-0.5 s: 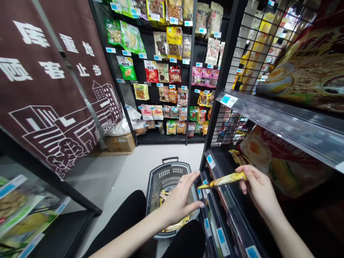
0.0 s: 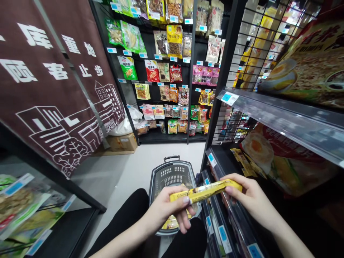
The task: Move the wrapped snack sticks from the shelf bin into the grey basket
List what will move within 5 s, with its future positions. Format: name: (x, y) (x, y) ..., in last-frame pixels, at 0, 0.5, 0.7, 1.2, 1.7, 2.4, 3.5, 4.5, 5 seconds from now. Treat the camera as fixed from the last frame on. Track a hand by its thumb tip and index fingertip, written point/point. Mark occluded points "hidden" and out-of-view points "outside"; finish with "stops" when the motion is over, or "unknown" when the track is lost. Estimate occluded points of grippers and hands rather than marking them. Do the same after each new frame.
yellow wrapped snack stick: (206, 191) (198, 211) (198, 214) (196, 220) (203, 206) (205, 201) (199, 203) (198, 210) (195, 217)
left hand: (193, 199)/(192, 202) (180, 210)/(179, 215) (178, 211)/(177, 215) (196, 192)/(193, 195) (208, 214)/(208, 199) (199, 206)/(202, 200) (191, 212)/(196, 200) (181, 222)/(196, 204) (176, 230)/(191, 212)
right hand: (225, 186)/(219, 181) (218, 218)/(225, 216) (219, 223)/(222, 222) (209, 206)/(204, 194) (212, 197)/(210, 201) (211, 204)/(204, 197) (215, 192)/(214, 197) (212, 195)/(213, 191) (214, 192)/(215, 190)

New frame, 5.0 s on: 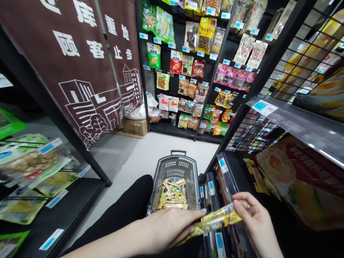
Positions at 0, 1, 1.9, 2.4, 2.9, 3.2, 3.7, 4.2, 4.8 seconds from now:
yellow wrapped snack stick: (211, 222) (211, 227) (208, 247) (207, 243) (194, 246) (195, 212) (196, 199) (183, 189) hidden
left hand: (191, 230)/(207, 216) (192, 250)/(193, 238) outside unknown
right hand: (234, 202)/(233, 200) (234, 199)/(234, 196) (213, 226)/(212, 229) (220, 222)/(219, 223) (232, 243)/(224, 240) (229, 241)/(221, 218) (220, 208)/(227, 223) (257, 187)/(256, 188) (257, 188)/(256, 187)

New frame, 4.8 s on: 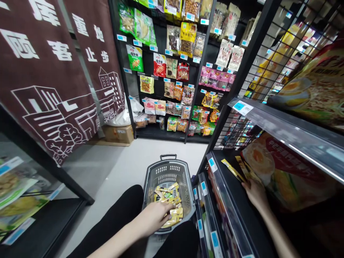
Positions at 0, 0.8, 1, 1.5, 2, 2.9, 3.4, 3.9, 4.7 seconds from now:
yellow wrapped snack stick: (234, 171) (212, 193) (222, 191) (226, 194) (225, 204) (211, 208) (208, 220) (205, 190) (181, 189)
left hand: (171, 213)/(176, 210) (221, 173)/(220, 171) (229, 192)/(230, 192) (222, 199)/(230, 193) (226, 202)/(228, 201) (205, 210)/(207, 209) (180, 257)/(200, 211) (180, 199)/(188, 189) (171, 186)/(162, 193)
right hand: (244, 182)/(244, 182) (218, 208)/(223, 211) (239, 184)/(236, 184) (232, 194)/(229, 190) (228, 194)/(228, 200) (238, 188)/(237, 187) (232, 189)/(231, 189) (228, 187)/(228, 192) (247, 182)/(248, 181)

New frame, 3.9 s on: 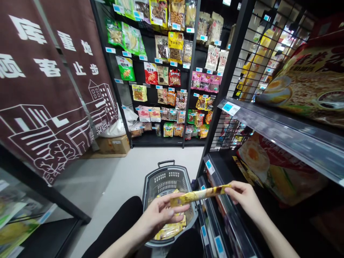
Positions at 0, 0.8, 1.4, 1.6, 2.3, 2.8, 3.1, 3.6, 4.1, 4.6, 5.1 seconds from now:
yellow wrapped snack stick: (201, 194) (179, 196) hidden hidden hidden hidden hidden hidden hidden hidden hidden
yellow wrapped snack stick: hidden hidden (230, 164) (218, 172) (205, 189) (207, 193) (209, 195) (211, 196) (209, 213) (210, 191) (212, 197)
left hand: (174, 207)/(183, 195) (168, 194)/(161, 203) (180, 210)/(180, 198) (190, 188)/(189, 170) (190, 193)/(193, 183) (192, 198)/(196, 196) (194, 197)/(198, 197) (194, 201)/(199, 202) (208, 192)/(198, 173) (207, 200)/(212, 182) (209, 203)/(212, 195)
right hand: (224, 189)/(225, 194) (245, 181)/(246, 180) (246, 172)/(241, 173) (237, 178)/(233, 180) (231, 187)/(225, 184) (229, 194)/(225, 194) (224, 194)/(229, 202) (221, 201)/(224, 209) (209, 220)/(218, 229) (223, 196)/(227, 189) (217, 199)/(216, 206)

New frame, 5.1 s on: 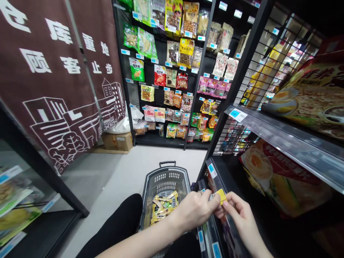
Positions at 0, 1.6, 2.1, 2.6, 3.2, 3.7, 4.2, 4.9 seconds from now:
yellow wrapped snack stick: (216, 199) (198, 228) (189, 213) (174, 201) hidden hidden hidden hidden
yellow wrapped snack stick: hidden hidden hidden hidden hidden (222, 179) (201, 208) (194, 206)
right hand: (221, 200)/(219, 207) (218, 206)/(220, 220) (214, 215)/(210, 211) (233, 189)/(232, 191) (254, 190)/(256, 187) (234, 186)/(230, 193) (217, 219)/(214, 204) (222, 217)/(210, 206)

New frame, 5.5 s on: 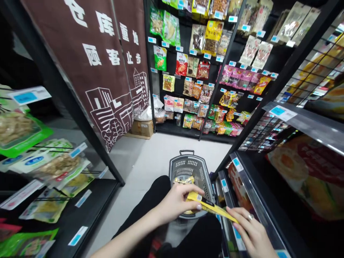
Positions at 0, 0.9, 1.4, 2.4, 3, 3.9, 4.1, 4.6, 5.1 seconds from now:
yellow wrapped snack stick: (212, 207) (173, 217) (180, 208) (182, 206) (186, 208) (186, 208) (187, 209) (187, 209) (183, 215)
left hand: (202, 208)/(205, 197) (170, 215)/(172, 210) (178, 206)/(178, 204) (177, 201)/(176, 202) (178, 207)/(179, 205) (179, 208)/(179, 206) (179, 208)/(179, 206) (178, 210)/(180, 208) (181, 215)/(184, 213)
right hand: (237, 223)/(227, 210) (182, 223)/(182, 218) (190, 217)/(188, 215) (194, 216)/(197, 210) (197, 216)/(200, 212) (197, 216)/(200, 210) (197, 216)/(200, 210) (199, 214)/(198, 207) (189, 215)/(187, 217)

